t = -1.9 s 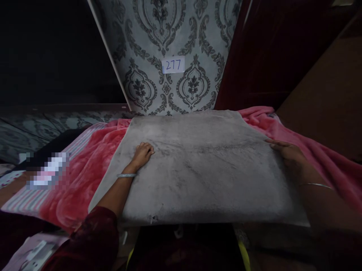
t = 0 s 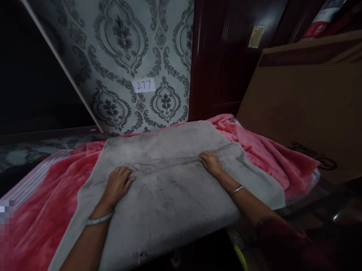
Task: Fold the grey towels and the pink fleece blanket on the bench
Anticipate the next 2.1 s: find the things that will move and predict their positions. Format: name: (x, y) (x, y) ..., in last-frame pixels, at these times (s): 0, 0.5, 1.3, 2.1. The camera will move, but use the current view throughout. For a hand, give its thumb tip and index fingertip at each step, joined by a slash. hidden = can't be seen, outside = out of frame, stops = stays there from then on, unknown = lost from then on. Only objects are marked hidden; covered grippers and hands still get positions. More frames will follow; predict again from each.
left hand: (132, 176)/(131, 176) (123, 174)/(121, 179) (97, 182)/(99, 185) unknown
right hand: (198, 158)/(196, 159) (203, 156)/(200, 157) (223, 152)/(220, 153) unknown

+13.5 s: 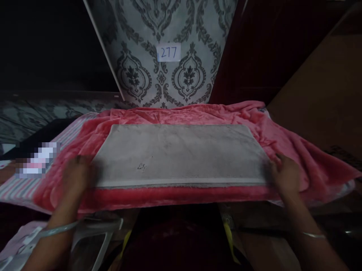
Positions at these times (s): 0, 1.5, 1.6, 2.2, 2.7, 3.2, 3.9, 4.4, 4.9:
left hand: (105, 157)/(100, 154) (136, 129)/(133, 124) (148, 129)/(147, 123) (118, 132)/(119, 126) (146, 135)/(145, 129) (165, 166)/(171, 154) (121, 167)/(118, 156) (105, 183)/(105, 170) (90, 193)/(95, 179)
right hand: (265, 159)/(267, 152) (218, 128)/(217, 125) (201, 128)/(200, 123) (232, 131)/(233, 126) (208, 134)/(208, 127) (185, 168)/(178, 157) (146, 153)/(143, 143) (142, 177)/(136, 167) (115, 167)/(112, 157)

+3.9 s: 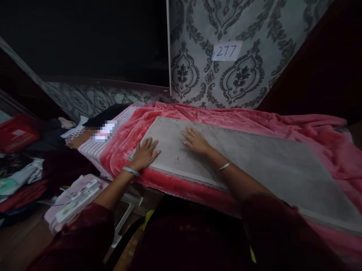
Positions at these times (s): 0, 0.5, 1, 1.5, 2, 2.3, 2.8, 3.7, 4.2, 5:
left hand: (159, 151)/(157, 141) (145, 160)/(145, 150) (134, 164)/(138, 155) (134, 150)/(139, 147) (166, 128)/(169, 124) (166, 129)/(168, 123) (173, 127)/(174, 122) (208, 138)/(214, 133) (233, 143)/(238, 139) (273, 164)/(279, 155)
right hand: (183, 144)/(181, 134) (176, 165)/(171, 154) (154, 150)/(152, 141) (150, 168)/(144, 159) (147, 164)/(141, 154) (147, 166)/(140, 157) (168, 170)/(160, 159) (213, 188)/(201, 172) (231, 166)/(226, 153) (294, 159)/(298, 150)

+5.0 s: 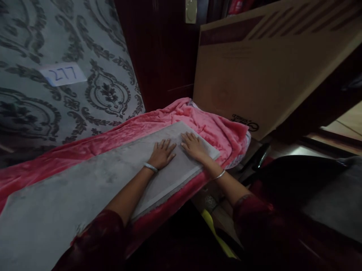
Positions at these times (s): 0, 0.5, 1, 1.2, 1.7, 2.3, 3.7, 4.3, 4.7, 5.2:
left hand: (175, 155)/(175, 144) (197, 191)/(205, 176) (169, 142)/(172, 135) (175, 139)/(176, 133) (184, 131)/(185, 126) (185, 135)/(185, 129) (163, 194)/(165, 177) (160, 221)/(161, 197) (120, 208)/(119, 191) (125, 217)/(122, 199)
right hand: (180, 144)/(180, 135) (202, 153)/(201, 144) (174, 138)/(177, 129) (173, 141)/(176, 134) (182, 156)/(187, 144) (191, 162)/(196, 150) (161, 157)/(155, 148) (163, 192)/(152, 183) (131, 182)/(122, 174) (124, 202)/(113, 194)

